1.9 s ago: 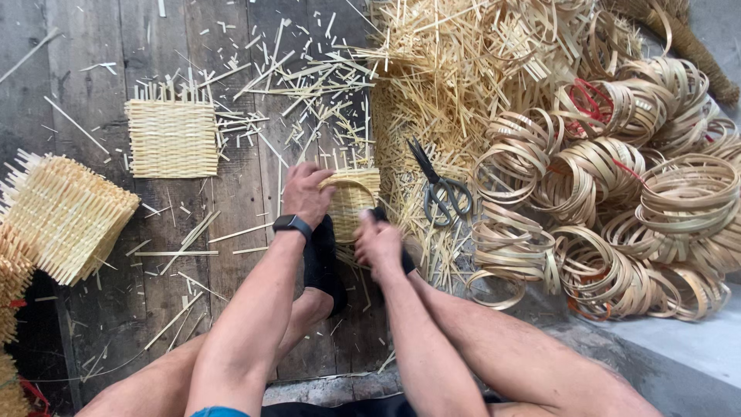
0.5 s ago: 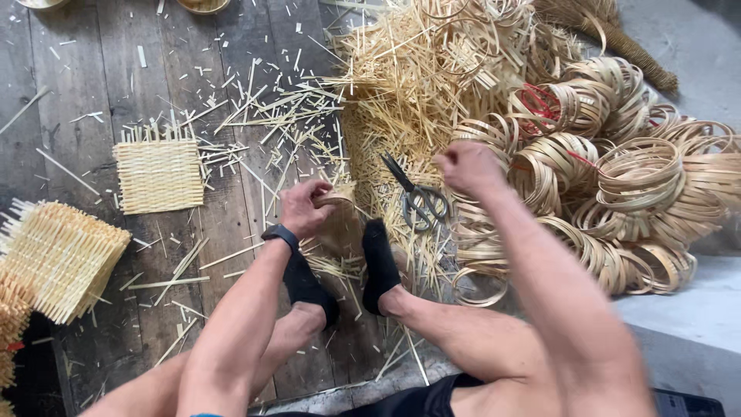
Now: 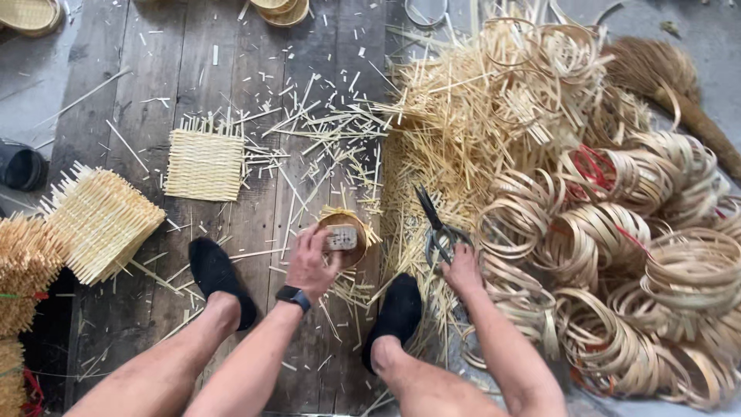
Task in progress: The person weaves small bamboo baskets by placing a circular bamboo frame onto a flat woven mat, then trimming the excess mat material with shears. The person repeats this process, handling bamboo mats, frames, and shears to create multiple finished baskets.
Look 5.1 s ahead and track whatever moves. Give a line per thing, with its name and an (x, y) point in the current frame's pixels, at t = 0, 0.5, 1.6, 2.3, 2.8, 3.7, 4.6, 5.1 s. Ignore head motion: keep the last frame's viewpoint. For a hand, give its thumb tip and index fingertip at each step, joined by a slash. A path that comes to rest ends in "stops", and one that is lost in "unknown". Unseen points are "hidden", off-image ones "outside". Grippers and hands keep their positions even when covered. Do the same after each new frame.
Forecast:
metal shears: (439, 228) (429, 238) (411, 249) (421, 245) (421, 244) (417, 240) (407, 241) (415, 241)
round wooden mold with block handle: (343, 237) (355, 231) (366, 235) stops
small round woven bamboo basket: (343, 217) (357, 212) (366, 216) (360, 214) (362, 218) stops
left hand: (337, 259)/(326, 234) (366, 253)/(365, 217) (378, 251)/(355, 217) (377, 252)/(364, 219) (368, 255)/(366, 223) (360, 261)/(361, 223) (366, 249)/(351, 214) (361, 254)/(362, 219)
right hand: (443, 263)/(457, 244) (420, 265)/(431, 259) (410, 262)/(433, 252) (431, 249)/(442, 246) (429, 251)/(442, 246) (431, 247)/(441, 242) (426, 243)/(432, 244) (425, 249)/(439, 250)

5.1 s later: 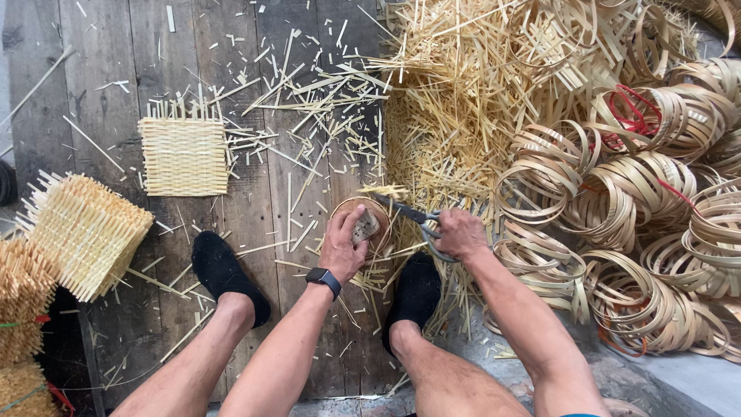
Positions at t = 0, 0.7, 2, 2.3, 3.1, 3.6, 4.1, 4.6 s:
metal shears: (421, 218) (450, 202) stops
round wooden mold with block handle: (362, 225) (368, 228) (361, 229) (369, 235) (379, 242) (387, 256) (389, 258) (364, 241)
small round woven bamboo basket: (359, 206) (369, 207) (361, 206) (356, 215) (361, 231) (317, 221) (267, 64) outside
left hand: (364, 243)/(361, 206) (371, 242)/(353, 210) (346, 244)/(352, 243) (344, 244)/(343, 230) (358, 226)/(361, 221) (283, 204)/(289, 206) (238, 125)/(241, 119) (348, 232)/(347, 229)
right hand: (434, 226)/(449, 225) (442, 221)/(475, 213) (387, 235)/(391, 238) (392, 232)/(396, 231) (372, 251)/(379, 248) (397, 252)/(387, 253) (395, 258)/(388, 259) (390, 238)/(370, 239)

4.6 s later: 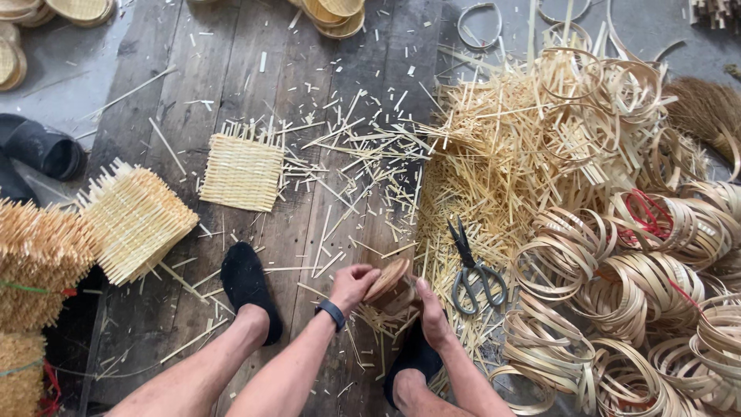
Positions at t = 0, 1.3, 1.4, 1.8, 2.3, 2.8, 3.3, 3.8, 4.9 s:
round wooden mold with block handle: (391, 286) (365, 263) (365, 263) hidden hidden hidden hidden hidden hidden
square woven bamboo mat: (242, 173) (250, 144) (305, 184) (378, 260) (391, 262) (435, 277) stops
left hand: (379, 274)/(377, 272) (255, 180)/(255, 178) (320, 231)/(321, 234) (352, 264)/(335, 245) (347, 262)/(334, 248) (314, 244)/(301, 234) (306, 231)/(295, 224) (339, 217)/(330, 209) (353, 217)/(349, 210)
right hand: (420, 285)/(400, 284) (406, 267)/(404, 263) (417, 263)/(406, 261) (403, 268)/(405, 265) (423, 264)/(430, 255) (579, 293)/(577, 282) (573, 303)/(570, 296) (655, 344)/(666, 333) (656, 345)/(659, 349)

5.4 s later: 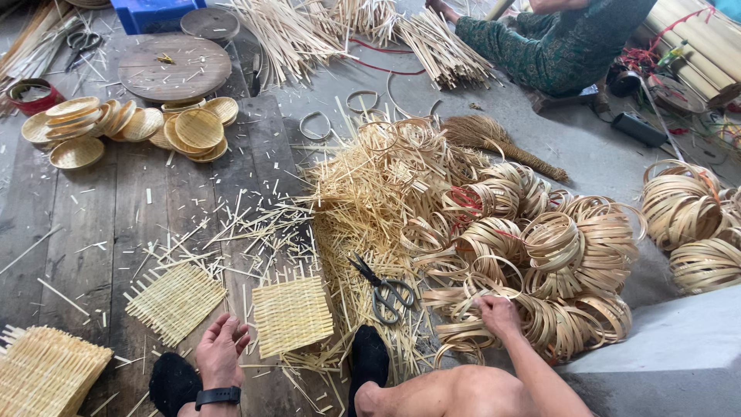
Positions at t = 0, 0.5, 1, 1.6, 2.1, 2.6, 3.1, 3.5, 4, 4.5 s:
circular bamboo frame: (496, 284) (422, 219) (330, 260) (289, 277) (283, 316) (289, 323) (295, 311) (292, 318) (289, 328) (291, 326)
left hand: (232, 320)/(230, 316) (319, 274)/(312, 254) (273, 268)/(291, 261) (283, 284)/(295, 275) (268, 275)/(283, 307) (266, 283)/(272, 324) (248, 283)/(262, 289) (256, 284)/(256, 300) (257, 326)/(255, 324) (262, 334)/(256, 330)
right hand: (476, 300)/(476, 303) (472, 204)/(453, 217) (349, 232)/(344, 225) (303, 280)/(295, 262) (285, 311)/(279, 309) (292, 314)/(297, 316) (328, 265)/(322, 284) (315, 271)/(323, 293) (315, 311)/(319, 307) (315, 313)/(318, 307)

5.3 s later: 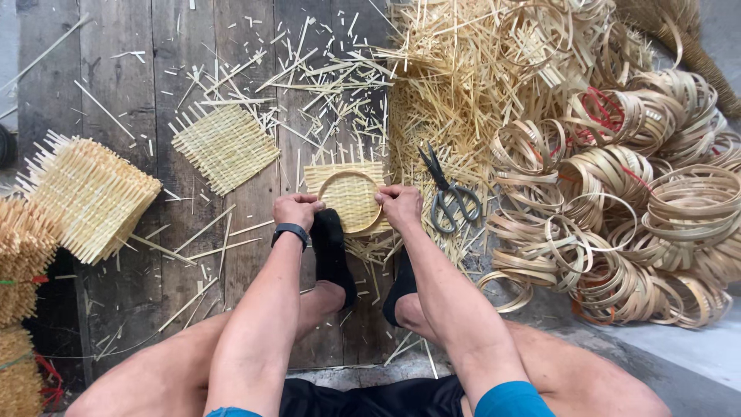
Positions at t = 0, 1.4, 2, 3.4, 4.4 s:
metal shears: (446, 190) (446, 190) (446, 190) (433, 197) (404, 206)
round wooden mold with block handle: hidden hidden hidden (337, 210) (362, 203)
square woven bamboo mat: (346, 199) (362, 209) (359, 206) (339, 190) (357, 188)
circular bamboo frame: (348, 202) (361, 210) (358, 207) (337, 207) (359, 199)
left hand: (321, 204)/(314, 198) (354, 179)/(354, 178) (349, 174)/(349, 174) (339, 234)/(338, 219) (378, 220)/(356, 184)
right hand: (377, 196)/(382, 189) (351, 236)/(348, 247) (364, 220)/(361, 238) (440, 227)/(453, 211) (408, 220)/(427, 206)

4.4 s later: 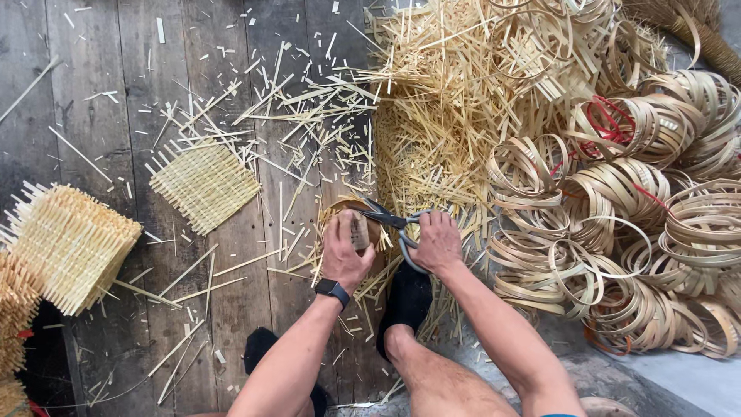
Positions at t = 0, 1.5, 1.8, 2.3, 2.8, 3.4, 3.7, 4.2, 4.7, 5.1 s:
metal shears: (401, 224) (400, 222) (405, 222) (404, 221) (402, 222) (406, 225) (411, 227) (438, 203) (452, 211) (452, 211)
round wooden mold with block handle: (352, 229) (350, 229) (358, 232) (357, 230) (360, 232) (359, 233) (359, 234) (363, 244) (366, 253) (367, 253)
square woven bamboo mat: (346, 211) (348, 210) (354, 210) (353, 209) (359, 210) (358, 215) (359, 215) (364, 223) (366, 229) (367, 228)
circular bamboo frame: (348, 225) (349, 226) (356, 228) (354, 226) (359, 228) (358, 231) (357, 232) (362, 244) (365, 250) (366, 251)
left hand: (370, 246)/(344, 209) (368, 244)/(361, 222) (360, 253)/(369, 233) (366, 247)/(352, 213) (357, 252)/(362, 214) (372, 252)/(372, 221) (368, 257)/(374, 228) (368, 242)/(350, 225) (351, 234)/(348, 226) (352, 233)/(345, 226)
right hand: (405, 240)/(425, 224) (410, 230)/(427, 226) (413, 234)/(432, 221) (419, 235)/(434, 222) (421, 236)/(435, 225) (425, 230)/(436, 226) (433, 233)/(441, 230) (428, 222)/(457, 222) (381, 235)/(384, 232) (384, 233)/(387, 231)

